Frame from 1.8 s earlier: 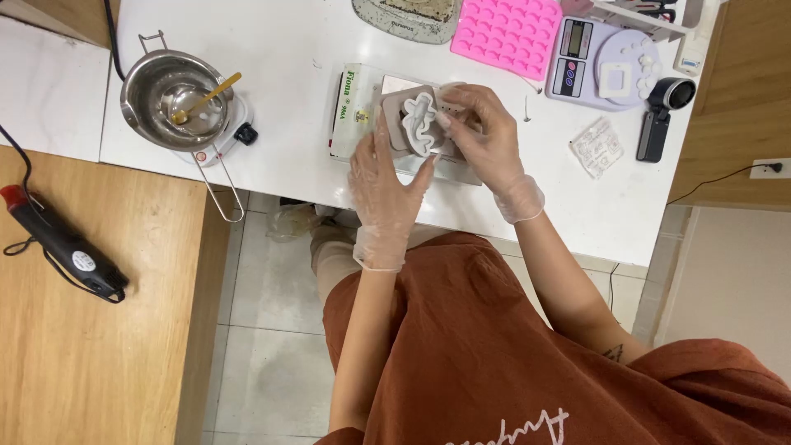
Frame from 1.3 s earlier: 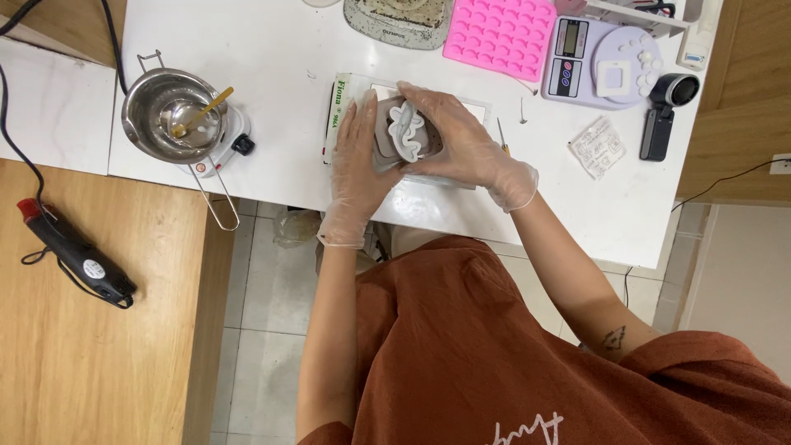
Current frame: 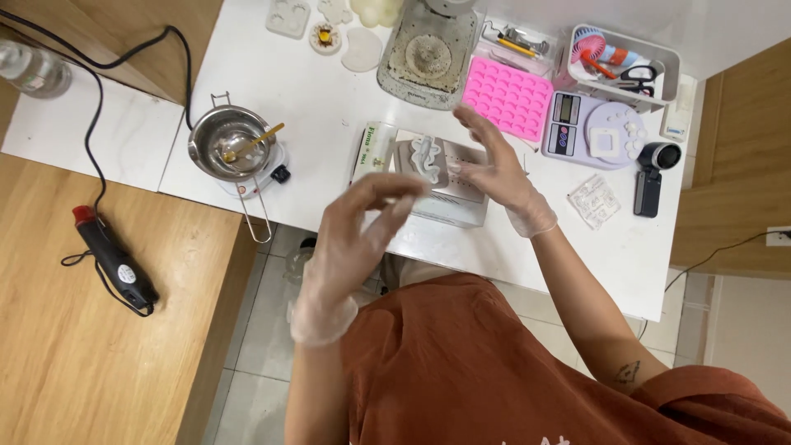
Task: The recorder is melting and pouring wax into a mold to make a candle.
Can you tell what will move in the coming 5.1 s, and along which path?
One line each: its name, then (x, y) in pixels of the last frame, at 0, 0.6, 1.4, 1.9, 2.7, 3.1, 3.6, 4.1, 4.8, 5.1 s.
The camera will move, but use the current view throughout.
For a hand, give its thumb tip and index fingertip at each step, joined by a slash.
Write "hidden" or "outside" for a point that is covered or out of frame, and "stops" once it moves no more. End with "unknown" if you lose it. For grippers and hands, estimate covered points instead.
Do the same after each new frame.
steel melting pot with wire handle: (231, 143) (231, 143) (231, 143) (257, 153) (268, 160) (274, 156) stops
gold stirring spoon: (253, 141) (253, 141) (262, 151) (252, 145) (281, 162) (302, 164) (302, 164) (293, 157) (285, 154) (264, 142)
left hand: (415, 201)/(420, 187) outside (252, 232)/(263, 228) (280, 216)/(292, 212) (283, 222)/(287, 222) (285, 222)/(288, 219) stops
right hand: (452, 173)/(461, 106) (382, 164)/(377, 138) (283, 131)/(288, 133) (250, 134)/(264, 133) (305, 139)/(304, 152) (303, 184)/(318, 183) (311, 188)/(327, 180) (313, 160)/(318, 143) (287, 145)/(288, 150) (278, 141)/(273, 137)

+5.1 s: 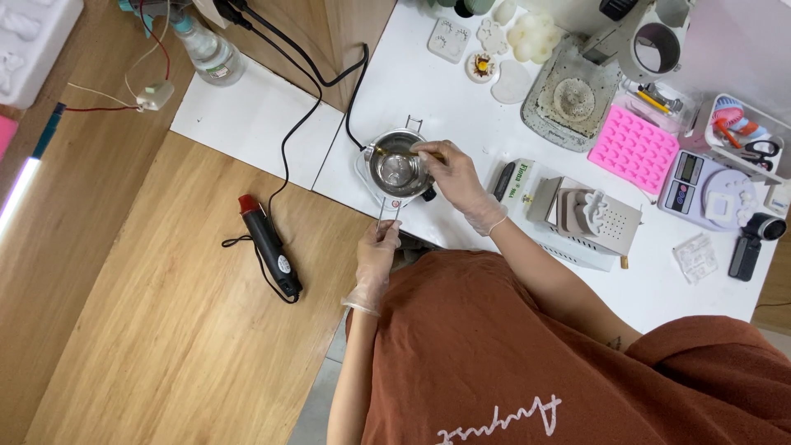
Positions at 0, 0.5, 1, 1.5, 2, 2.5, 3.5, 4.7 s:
gold stirring spoon: (400, 153) (400, 162) (431, 166) (426, 174) (428, 178) (426, 167) (414, 151) (415, 174)
right hand: (422, 156)/(414, 151) (420, 145)/(409, 154) (435, 155)/(436, 164) (436, 170)/(435, 167) (443, 180)/(439, 179) (437, 153)/(436, 163) (424, 133)/(423, 149) (421, 162)/(423, 174)

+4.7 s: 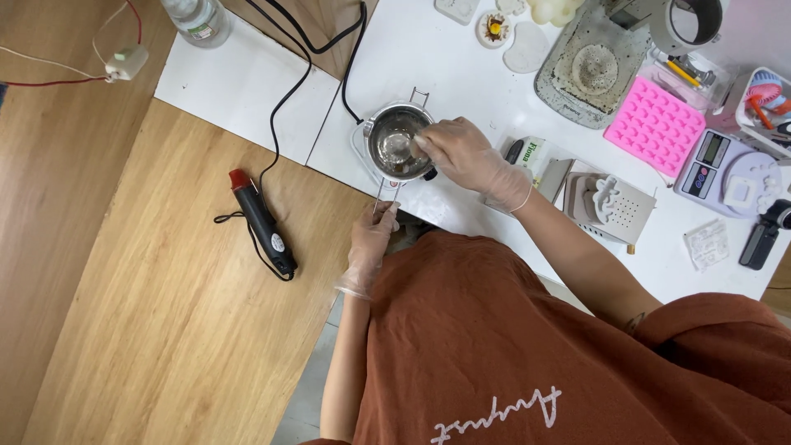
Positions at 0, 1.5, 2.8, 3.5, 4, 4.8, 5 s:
gold stirring spoon: (412, 153) (419, 127) (404, 148) (410, 136) (404, 138) (416, 141) (416, 144)
right hand: (418, 141)/(420, 154) (428, 113)/(429, 125) (414, 123)/(422, 141) (414, 122)/(412, 134) (410, 119)/(410, 135) (425, 119)/(426, 133) (424, 121)/(426, 139)

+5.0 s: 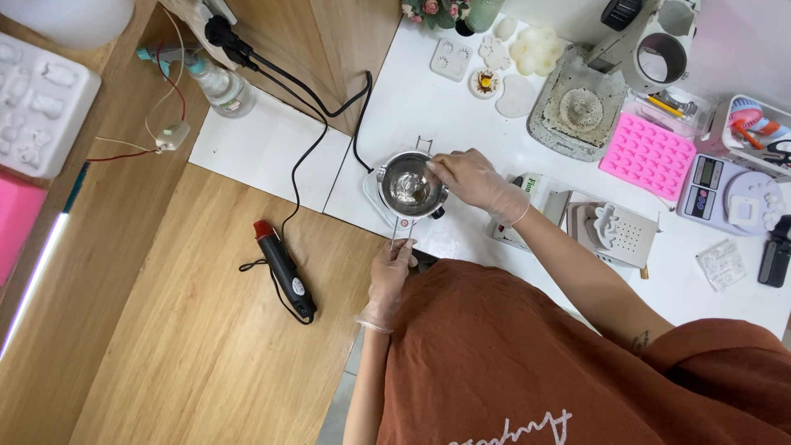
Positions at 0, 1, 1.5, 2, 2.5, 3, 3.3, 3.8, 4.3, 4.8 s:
gold stirring spoon: (425, 184) (426, 171) (417, 175) (418, 177) (423, 169) (419, 168) (424, 180) (419, 179) (418, 168) (422, 186)

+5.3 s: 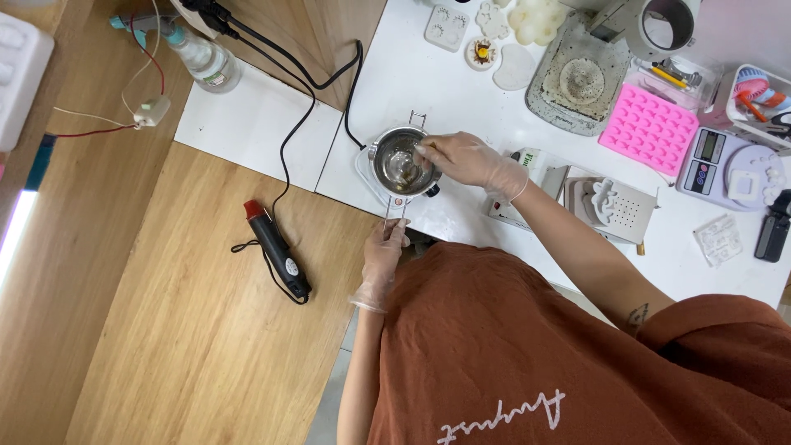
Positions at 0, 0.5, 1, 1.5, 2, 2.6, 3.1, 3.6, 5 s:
gold stirring spoon: (414, 164) (396, 151) (402, 143) (403, 146) (400, 144) (397, 147) (404, 149) stops
right hand: (419, 149)/(420, 162) (400, 139)/(399, 150) (407, 129)/(406, 134) (404, 139)/(406, 145) (400, 137)/(402, 144) (399, 136)/(403, 143) (404, 136)/(406, 144) (403, 138)/(411, 151) (412, 136)/(409, 148)

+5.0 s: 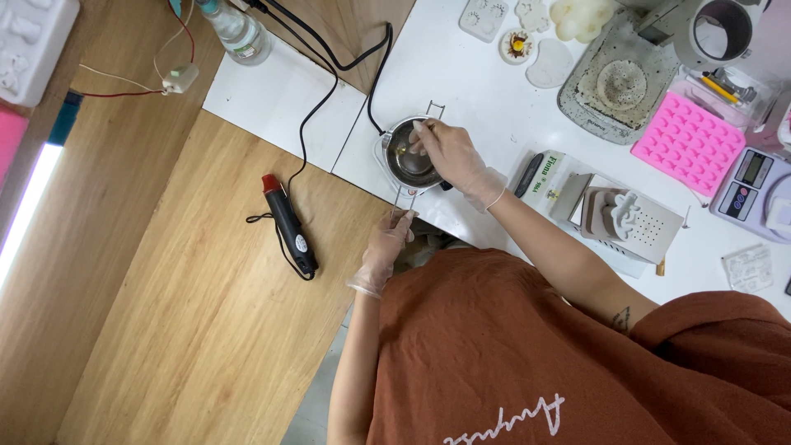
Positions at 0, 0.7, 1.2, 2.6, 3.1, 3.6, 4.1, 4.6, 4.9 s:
gold stirring spoon: (410, 145) (416, 148) (408, 151) (430, 144) (430, 146) (433, 137) (444, 143) (436, 160) (448, 152)
right hand: (419, 127)/(416, 140) (422, 136)/(420, 148) (413, 147)/(416, 149) (440, 123)/(438, 140) (436, 118)/(436, 138) (448, 108)/(445, 126) (461, 122)/(455, 135) (460, 147)/(451, 154) (475, 146)/(464, 151)

